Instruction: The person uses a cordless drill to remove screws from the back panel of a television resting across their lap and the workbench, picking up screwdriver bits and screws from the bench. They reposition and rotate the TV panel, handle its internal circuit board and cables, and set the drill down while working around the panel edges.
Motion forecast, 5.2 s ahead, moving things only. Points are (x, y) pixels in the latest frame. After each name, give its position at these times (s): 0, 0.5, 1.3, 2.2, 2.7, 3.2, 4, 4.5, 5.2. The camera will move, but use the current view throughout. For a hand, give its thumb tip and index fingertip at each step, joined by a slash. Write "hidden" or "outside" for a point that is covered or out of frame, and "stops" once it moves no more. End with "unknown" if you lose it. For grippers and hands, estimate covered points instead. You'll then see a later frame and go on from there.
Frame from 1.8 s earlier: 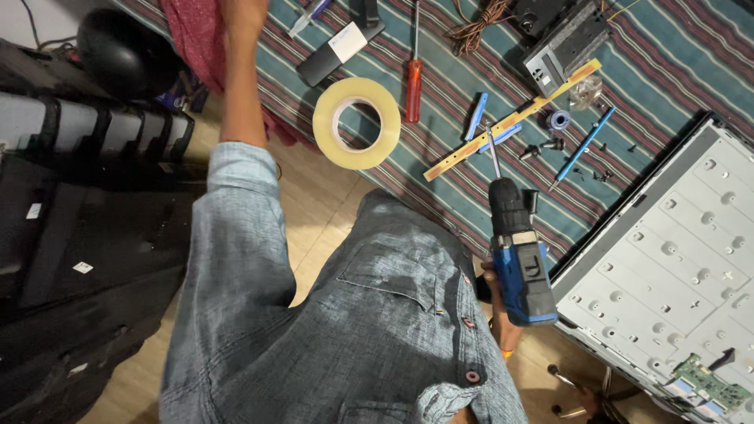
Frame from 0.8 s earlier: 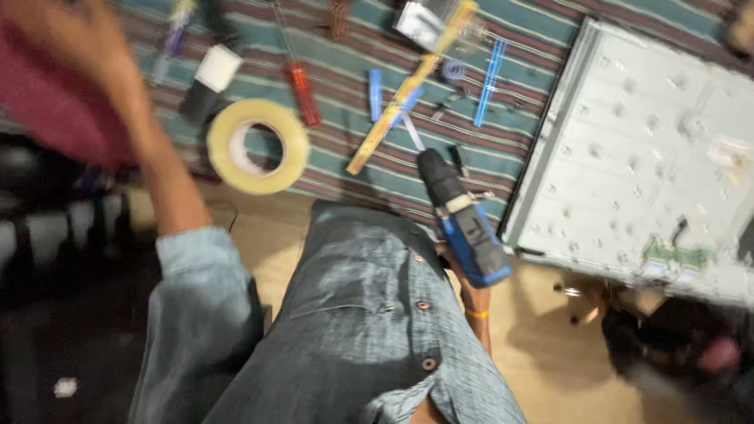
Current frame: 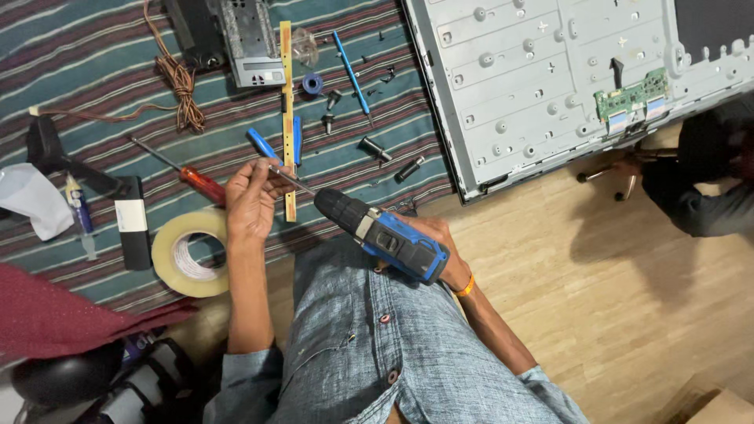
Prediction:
blue and black cordless drill: (386, 238) (398, 246) (540, 261) (751, 216) outside outside outside outside outside
left hand: (261, 163)/(274, 165) (285, 167)/(295, 167) (453, 158)/(459, 160) (657, 102)/(648, 95) (679, 103)/(696, 58) (679, 104)/(700, 62) stops
right hand: (389, 260)/(390, 214) (396, 268)/(399, 223) (515, 278)/(542, 259) (704, 233)/(728, 218) outside outside outside outside outside

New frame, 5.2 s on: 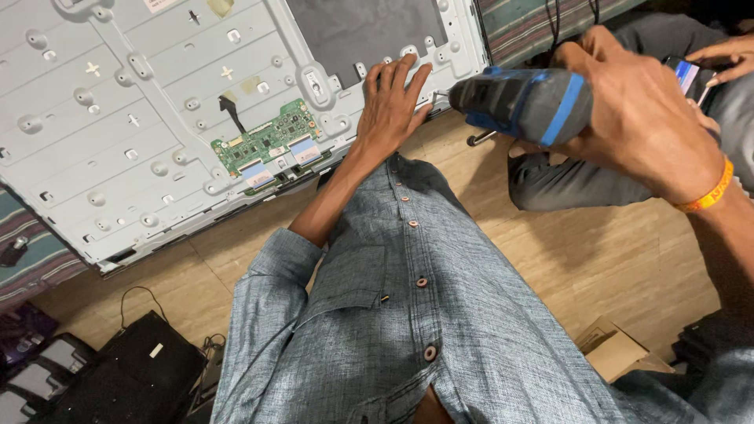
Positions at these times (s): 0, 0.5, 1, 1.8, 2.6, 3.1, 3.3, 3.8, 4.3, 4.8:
blue and black cordless drill: (522, 104) (524, 96) (521, 98) (581, 51) (406, 16) (407, 9) (411, 9) (416, 22) stops
left hand: (427, 108)/(427, 65) (427, 110)/(427, 68) (429, 113)/(428, 70) (375, 111)/(373, 102) (394, 174)/(386, 166) (410, 167)/(400, 159) (404, 173)/(396, 166) (374, 244)/(371, 226) (240, 142)/(239, 132) outside
right hand: (537, 147)/(567, 70) (534, 158)/(528, 73) (533, 157)/(522, 72) (539, 88)/outside (445, 7)/outside (450, 19)/outside (456, 20)/outside (415, 87)/(404, 67) (297, 144)/(277, 131) outside

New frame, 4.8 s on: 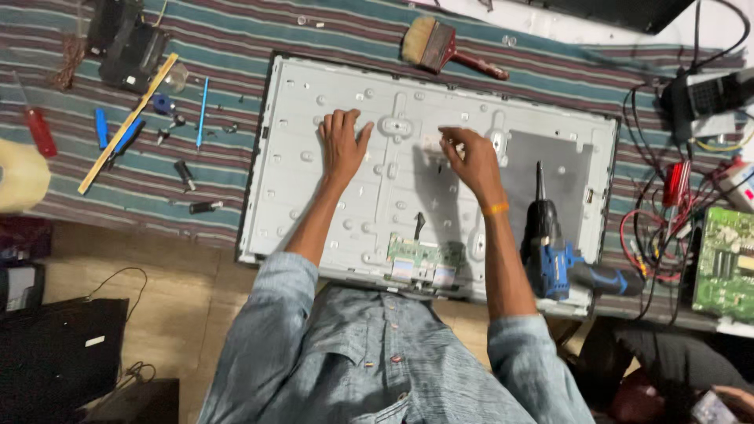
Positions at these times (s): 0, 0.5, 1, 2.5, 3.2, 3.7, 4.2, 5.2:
black power cable: hidden outside outside outside outside outside (458, 6) (447, 7)
left hand: (373, 124)/(360, 110) (378, 137)/(355, 120) (379, 138)/(356, 122) (376, 132)/(356, 119) stops
right hand: (444, 141)/(442, 127) outside outside (391, 28)/(389, 12) (405, 43)/(405, 30) (467, 42)/(458, 26) (472, 51)/(462, 28) (454, 54)/(450, 37)

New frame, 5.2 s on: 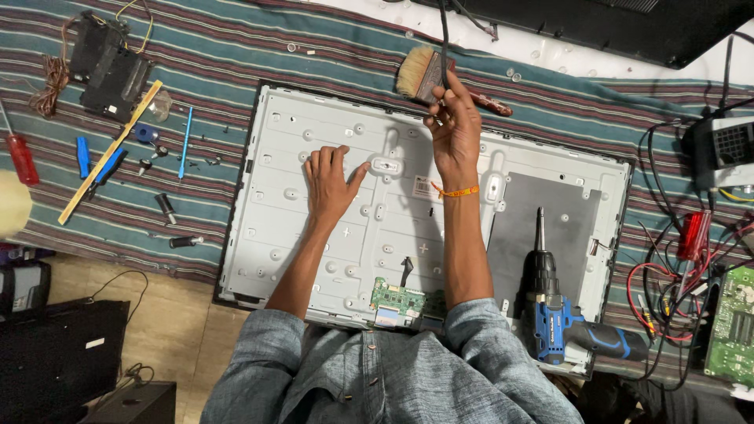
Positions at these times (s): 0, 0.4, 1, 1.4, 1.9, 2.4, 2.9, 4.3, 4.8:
black power cable: (444, 41) (440, 41) (444, 43) (444, 43) (444, 42) (444, 43) (445, 40) (439, 41) (402, 43)
right hand: (450, 92)/(448, 71) (449, 94)/(444, 73) (455, 95)/(449, 74) (455, 95)/(451, 75) (456, 96)/(450, 75) (455, 96)/(449, 76) (456, 96)/(450, 77) (450, 96)/(444, 77) (411, 101)/(406, 80)

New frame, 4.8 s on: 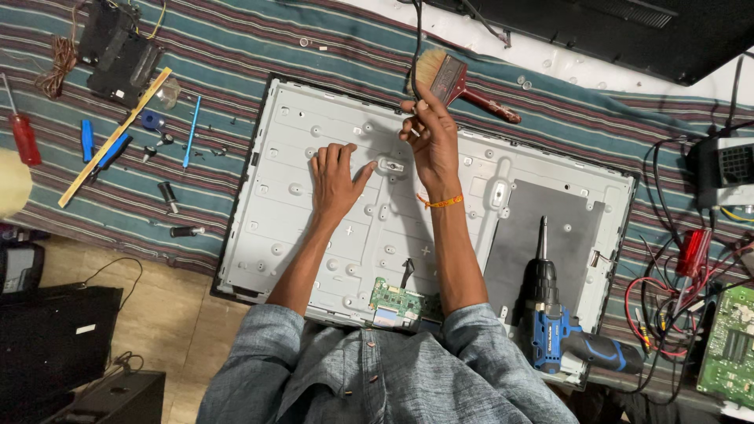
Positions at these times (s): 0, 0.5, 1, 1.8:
black power cable: (417, 47) (464, 48) (460, 48) (450, 48)
right hand: (422, 105)/(419, 84) (474, 101)/(471, 82) (468, 101)/(467, 83) (457, 107)/(456, 87)

